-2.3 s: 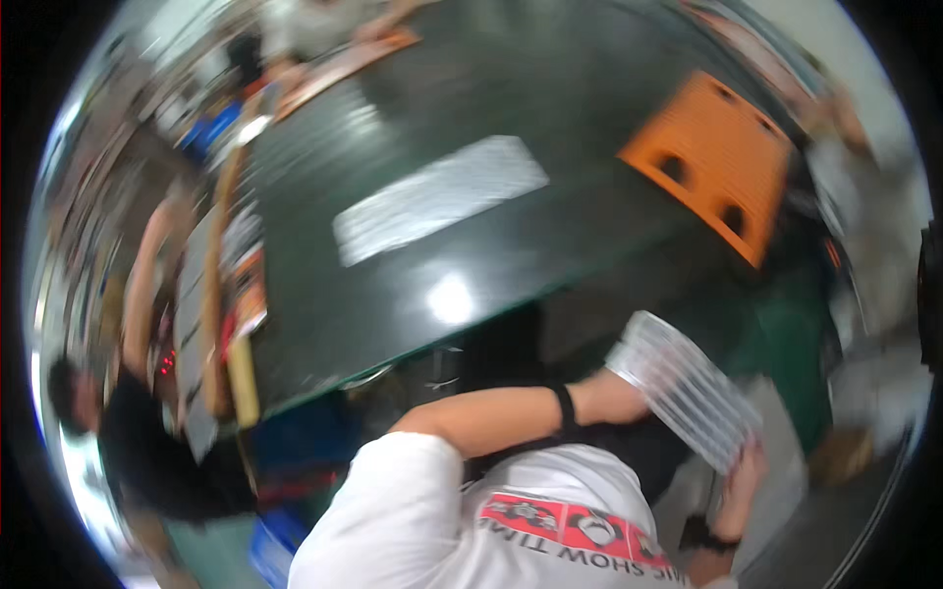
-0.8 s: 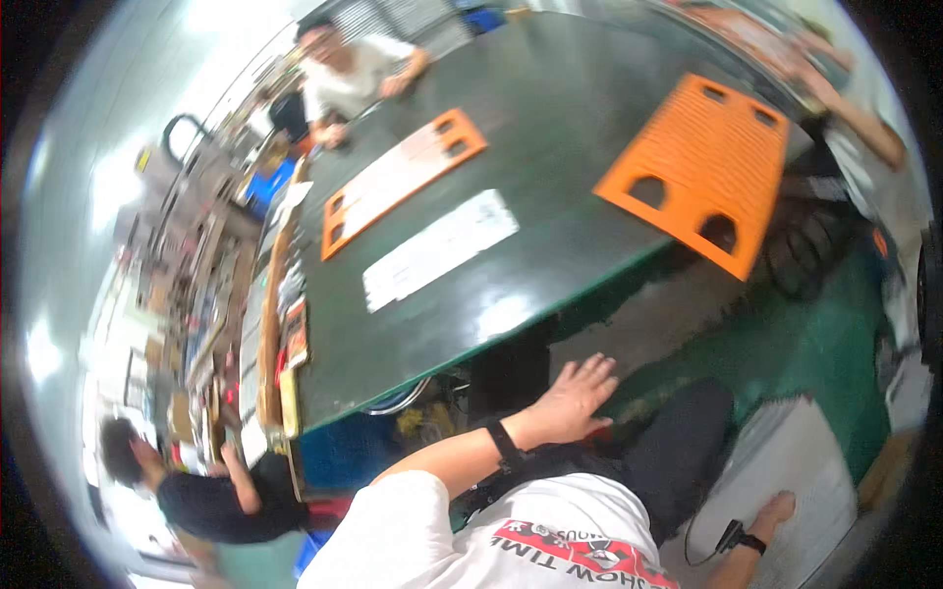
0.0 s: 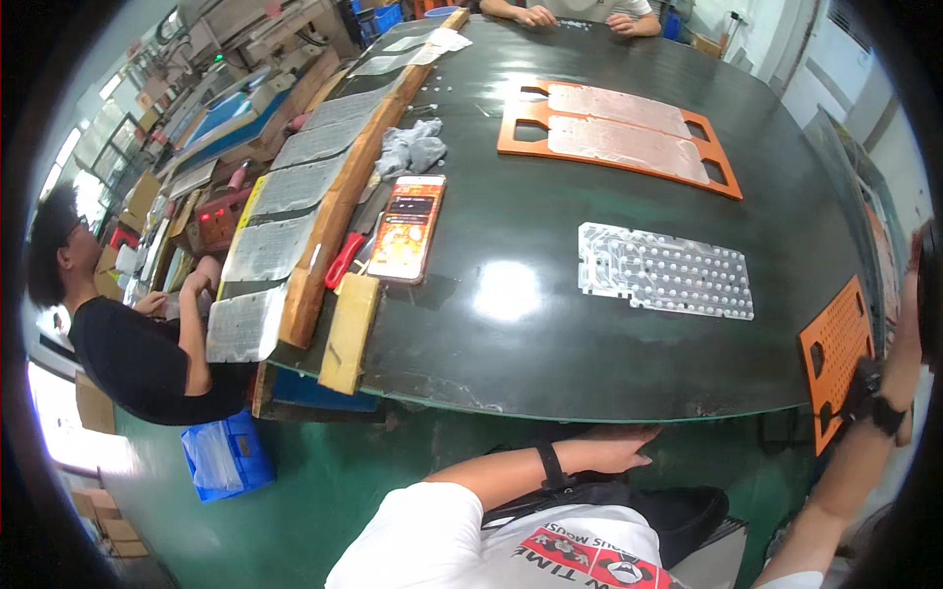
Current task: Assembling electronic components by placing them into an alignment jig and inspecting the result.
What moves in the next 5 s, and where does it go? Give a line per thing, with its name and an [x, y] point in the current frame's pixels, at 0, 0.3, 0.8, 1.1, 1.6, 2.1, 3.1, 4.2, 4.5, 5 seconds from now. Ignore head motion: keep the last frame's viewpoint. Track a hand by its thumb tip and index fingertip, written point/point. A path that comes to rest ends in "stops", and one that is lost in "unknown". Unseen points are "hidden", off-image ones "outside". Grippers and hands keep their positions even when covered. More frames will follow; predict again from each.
clear dotted keyboard membrane: [666, 272] [666, 272] [657, 278] [695, 332] [720, 356] [716, 387] outside hidden hidden hidden
left hand: [647, 462]/[655, 428] [634, 462]/[640, 432] [636, 463]/[646, 431] [648, 461]/[660, 432] [654, 466]/[661, 440] [685, 449]/[697, 428] [678, 536]/[707, 542] [679, 455]/[718, 426] [575, 403]/[579, 347] [611, 421]/[586, 349]
right hand: [915, 238]/[913, 239] [751, 313]/[757, 282] [731, 309]/[730, 275] [745, 406]/[756, 369] [776, 395]/[758, 398] [767, 437]/[753, 433] outside [835, 481]/[828, 474] [731, 275]/[742, 253] [695, 208]/[713, 194]

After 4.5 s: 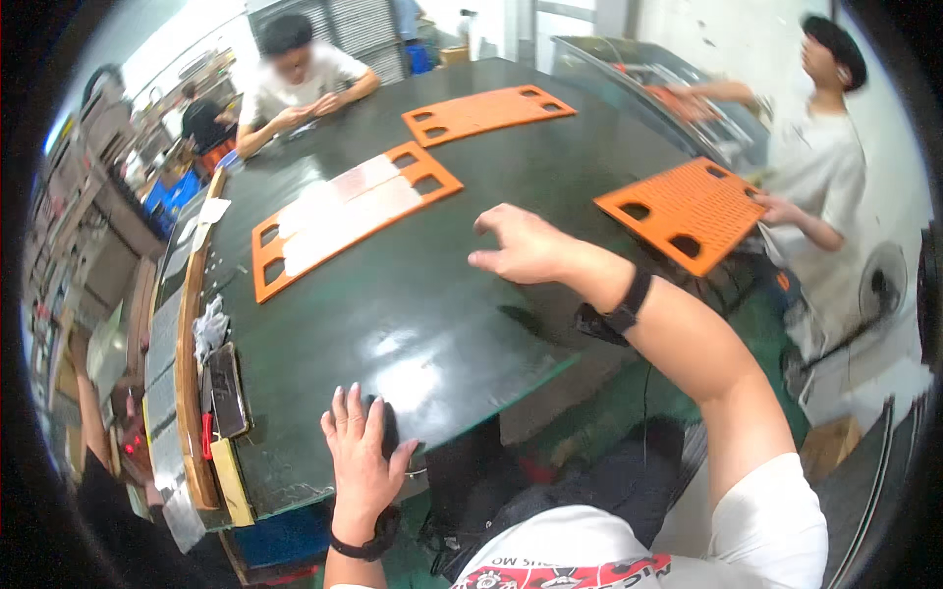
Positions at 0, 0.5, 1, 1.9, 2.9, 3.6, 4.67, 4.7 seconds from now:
orange perforated alignment jig: [351, 212] [352, 214] [423, 296] [458, 337] [461, 348] [461, 355] stops
clear dotted keyboard membrane: [355, 225] [355, 225] [355, 225] [451, 370] [480, 386] [480, 386] [487, 380] [488, 382]
clear dotted keyboard membrane: [337, 193] [337, 193] [337, 193] [337, 193] [441, 303] [429, 313] [448, 310] [447, 317]
left hand: [411, 445]/[377, 404] [444, 445]/[385, 403] [422, 415]/[370, 366] [533, 384]/[491, 344] [414, 361]/[365, 311] [518, 313]/[472, 265] [338, 426]/[332, 393] [337, 433]/[334, 397]
right hand: [472, 260]/[482, 232] [443, 219]/[458, 194] [553, 321]/[572, 297] [512, 354]/[516, 295] [434, 316]/[433, 260] [488, 301]/[493, 247] [576, 273]/[553, 259] [582, 278]/[556, 268]

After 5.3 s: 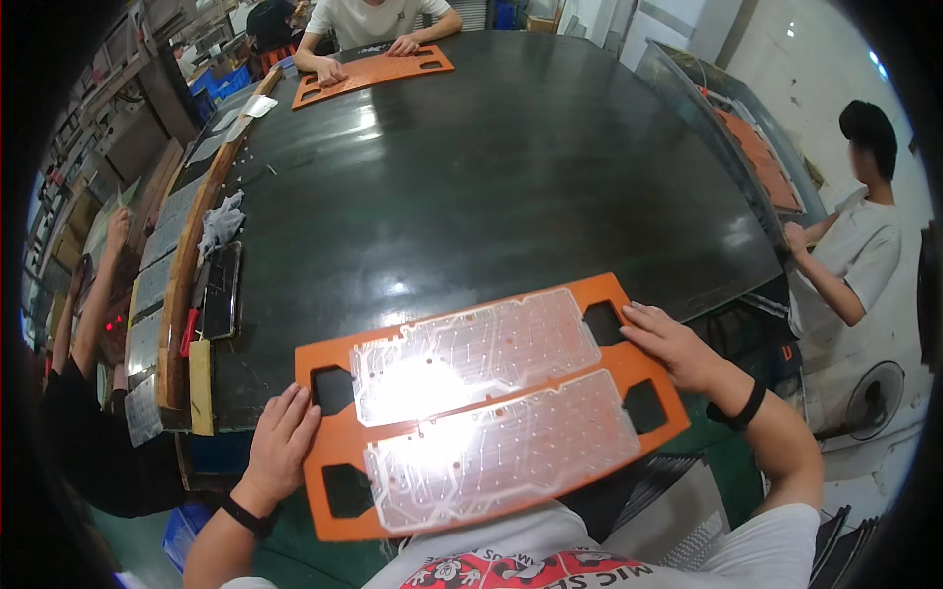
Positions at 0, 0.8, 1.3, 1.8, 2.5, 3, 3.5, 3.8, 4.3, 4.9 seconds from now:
orange perforated alignment jig: [489, 403] [475, 303] [461, 251] [690, 338] [730, 249] stops
clear dotted keyboard membrane: [501, 452] [515, 408] [526, 368] [526, 368] [526, 368] [458, 355] [452, 348] [449, 353] [676, 441] outside
clear dotted keyboard membrane: [474, 355] hidden hidden [467, 256] stops
left hand: [310, 434]/[314, 408] [319, 300]/[307, 332] [292, 249]/[299, 260] [662, 434]/[689, 416] [550, 458]/[558, 427] [479, 435]/[474, 413] [499, 429]/[500, 398] [503, 429]/[502, 393] [571, 450]/[599, 426] [622, 576]/[649, 583]
right hand: [640, 366]/[622, 328] [615, 249]/[620, 269] [639, 234]/[637, 240] [699, 408]/[707, 373] [701, 329]/[676, 331] [591, 336]/[585, 309] [605, 320]/[591, 340] [565, 312]/[556, 327] [688, 465]/[672, 466] outside

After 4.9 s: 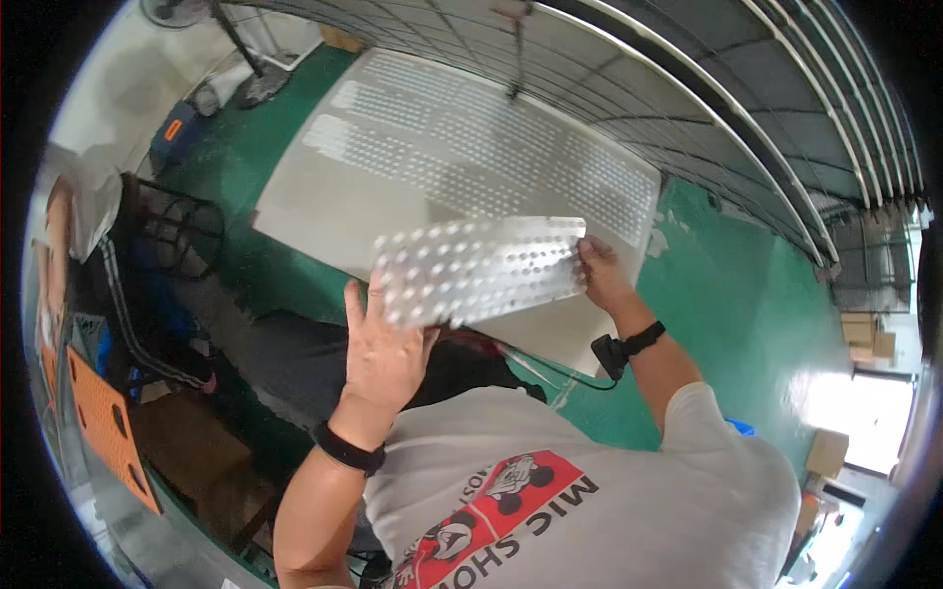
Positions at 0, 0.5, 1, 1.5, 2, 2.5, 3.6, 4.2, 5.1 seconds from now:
clear dotted keyboard membrane: [480, 269] [579, 252] [549, 253] [549, 253] [549, 253] [549, 253] [549, 253] [549, 253] hidden
clear dotted keyboard membrane: outside outside outside outside outside [289, 552] [305, 381] [371, 199] hidden
left hand: [420, 334]/[412, 284] [313, 401]/[288, 352] [308, 443]/[270, 407] [347, 502]/[312, 502] [354, 520]/[334, 518] [338, 503]/[313, 495] [308, 430]/[268, 408] [306, 462]/[267, 444] [307, 482]/[282, 481]
right hand: [577, 242]/[568, 247] [631, 278]/[625, 282] [582, 217]/[578, 231] [155, 499]/[156, 494] [217, 539]/[224, 553] [206, 499]/[220, 495] [328, 291]/[329, 301] [420, 212]/[417, 219] [164, 253]/[167, 268]

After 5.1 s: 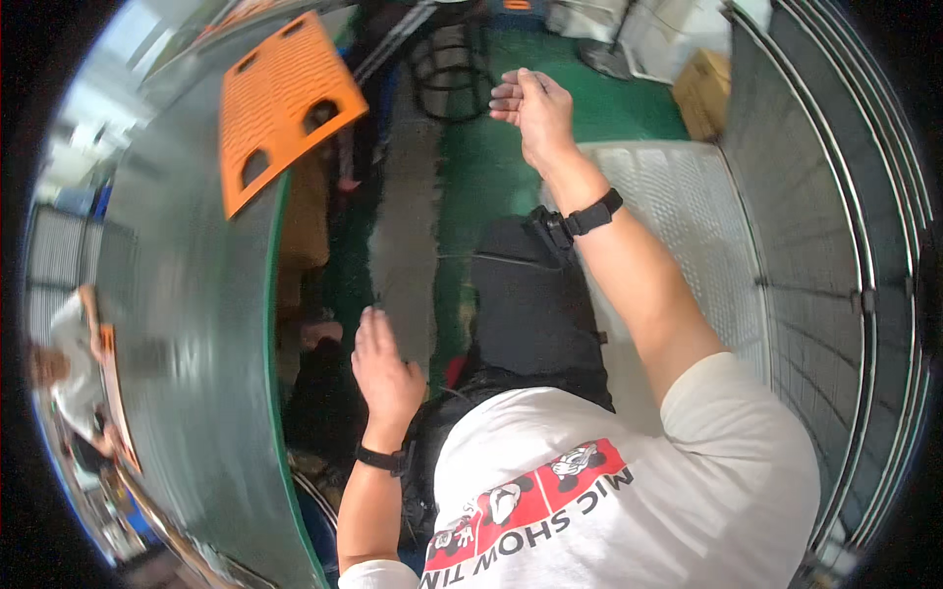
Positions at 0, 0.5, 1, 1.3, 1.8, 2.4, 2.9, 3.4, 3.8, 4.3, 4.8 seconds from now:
orange perforated alignment jig: [118, 398] [118, 398] [206, 410] [220, 419] [254, 411] [257, 418] [262, 414] [275, 406] [282, 411] [282, 406] [277, 402]
clear dotted keyboard membrane: hidden [128, 441] [128, 441] [128, 441] [245, 451] [249, 481] [243, 481] [248, 474] stops
left hand: [401, 348]/[382, 324] [392, 419]/[353, 386] [302, 530]/[257, 523] [282, 508]/[238, 505] [304, 499]/[255, 503] [284, 391]/[226, 390] [285, 511]/[253, 530] [259, 476]/[222, 484] [233, 386]/[197, 386] [237, 463]/[206, 467] [241, 459]/[206, 461]
right hand: [524, 69]/[504, 78] [298, 311]/[292, 307] [227, 369]/[196, 309] [250, 352]/[235, 313] [250, 431]/[221, 403] [266, 401]/[224, 356] [239, 390]/[213, 344] [228, 427]/[198, 390] [222, 390]/[192, 347] [215, 387]/[189, 340] [217, 389]/[189, 340]

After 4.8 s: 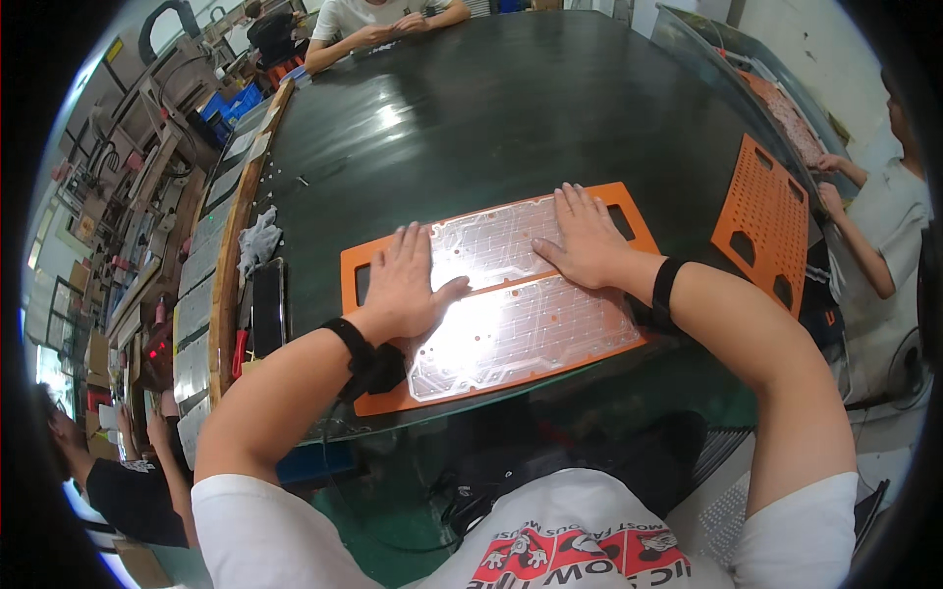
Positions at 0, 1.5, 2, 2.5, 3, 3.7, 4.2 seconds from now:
orange perforated alignment jig: [505, 290] [491, 269] [501, 292] [472, 204] [708, 290] [732, 245] [738, 239]
left hand: [464, 284]/[424, 228] [322, 311]/[327, 327] [346, 303]/[338, 338] [296, 219]/[309, 216] [636, 403]/[676, 377] [630, 435]/[647, 399] [534, 439]/[530, 412]
right hand: [537, 242]/[563, 190] [668, 234]/[662, 244] [648, 237]/[653, 255] [666, 204]/[668, 204] [704, 293]/[707, 252] [746, 346]/[727, 344] [630, 308]/[635, 277]

